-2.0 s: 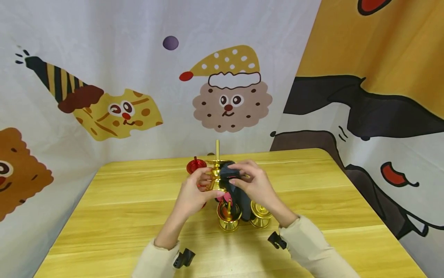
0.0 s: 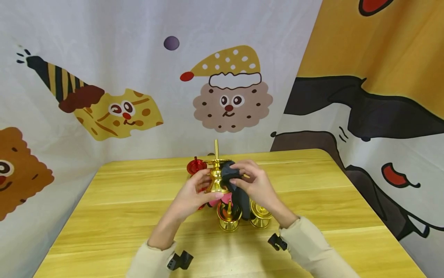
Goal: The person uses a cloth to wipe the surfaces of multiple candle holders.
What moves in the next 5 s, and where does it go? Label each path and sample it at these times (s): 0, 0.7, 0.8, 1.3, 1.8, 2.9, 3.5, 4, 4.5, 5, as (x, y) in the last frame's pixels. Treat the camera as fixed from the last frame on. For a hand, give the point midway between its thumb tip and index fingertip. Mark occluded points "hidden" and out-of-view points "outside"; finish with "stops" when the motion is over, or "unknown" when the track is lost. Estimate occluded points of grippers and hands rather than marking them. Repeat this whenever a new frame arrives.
gold candle holder: (217, 176) (218, 180) (219, 180) (217, 180) (215, 179) (216, 178) (217, 180) (219, 185) (215, 187) (204, 188)
gray and pink cloth: (235, 192) (234, 190) (235, 190) (234, 191) (231, 192) (232, 190) (232, 191) (235, 192) (232, 194) (235, 176)
left hand: (217, 180) (215, 184) (217, 184) (214, 183) (220, 183) (219, 184) (216, 183) (212, 181) (203, 170) (192, 178)
right hand: (231, 175) (232, 177) (231, 177) (231, 177) (227, 180) (228, 179) (230, 180) (233, 181) (231, 184) (247, 164)

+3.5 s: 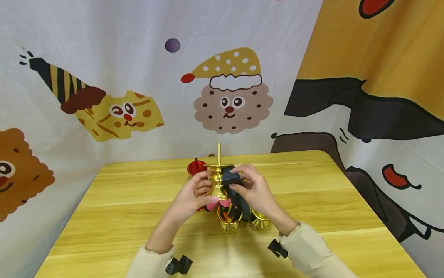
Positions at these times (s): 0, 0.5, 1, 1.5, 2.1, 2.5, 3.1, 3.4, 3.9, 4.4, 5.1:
gold candle holder: (218, 181) (219, 186) (215, 189) (205, 189) (193, 220) stops
red candle holder: (197, 204) (197, 204) (197, 204) (197, 204) (197, 204) (197, 204) (197, 204) (197, 204) (184, 196) (182, 174) (214, 171)
gray and pink cloth: (233, 192) (236, 193) (233, 196) (236, 178) (254, 174) (255, 177) (254, 178) (253, 179) (253, 178) (251, 176) (237, 182)
left hand: (217, 184) (213, 182) (204, 171) (193, 179) (184, 212) (185, 215) (180, 196) (182, 192) (176, 191) (174, 173) (208, 168)
right hand: (230, 181) (234, 182) (231, 185) (247, 165) (268, 159) (268, 163) (266, 165) (265, 166) (264, 166) (261, 162) (242, 169)

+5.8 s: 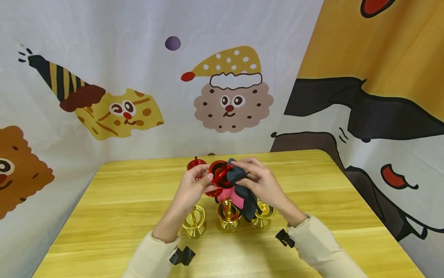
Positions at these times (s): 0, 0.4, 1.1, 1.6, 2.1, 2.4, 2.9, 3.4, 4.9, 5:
red candle holder: (219, 177) (222, 178) (222, 179) (224, 182) (227, 182) (224, 180) (222, 185) (223, 183) (222, 174) (223, 175)
gray and pink cloth: (238, 191) (239, 192) (239, 195) (241, 195) (247, 191) (249, 188) (242, 195) (242, 194) (240, 188) (240, 188)
left hand: (214, 171) (220, 174) (223, 176) (225, 177) (223, 178) (220, 175) (222, 177) (224, 173) (220, 171) (221, 172)
right hand: (235, 173) (233, 176) (228, 180) (230, 181) (240, 173) (243, 171) (230, 184) (229, 182) (236, 180) (237, 182)

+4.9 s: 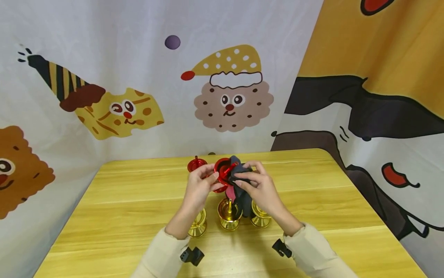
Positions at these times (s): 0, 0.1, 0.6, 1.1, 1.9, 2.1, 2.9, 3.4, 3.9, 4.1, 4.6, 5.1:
red candle holder: (223, 173) (223, 175) (226, 181) (223, 171) (224, 181) (222, 176) (223, 181) (225, 172) (227, 179) (229, 184) (224, 181) (223, 174)
gray and pink cloth: (240, 188) (240, 188) (241, 183) (238, 185) (240, 184) (239, 187) (241, 186) (240, 186) (241, 184) (236, 174) (240, 185) (238, 189)

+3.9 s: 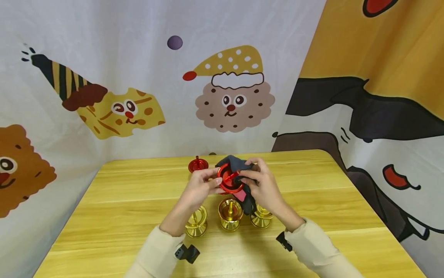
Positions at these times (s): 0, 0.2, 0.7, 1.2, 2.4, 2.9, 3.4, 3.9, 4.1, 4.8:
red candle holder: (228, 179) (230, 184) (225, 181) (224, 175) (230, 190) (223, 177) (228, 184) (216, 168) (219, 167) (228, 169)
gray and pink cloth: (242, 185) (238, 175) (241, 185) (239, 189) (236, 177) (239, 188) (240, 183) (241, 182) (239, 187) (242, 187)
left hand: (225, 174) (226, 176) (220, 173) (223, 172) (225, 177) (220, 170) (225, 178) (207, 161) (210, 159) (226, 171)

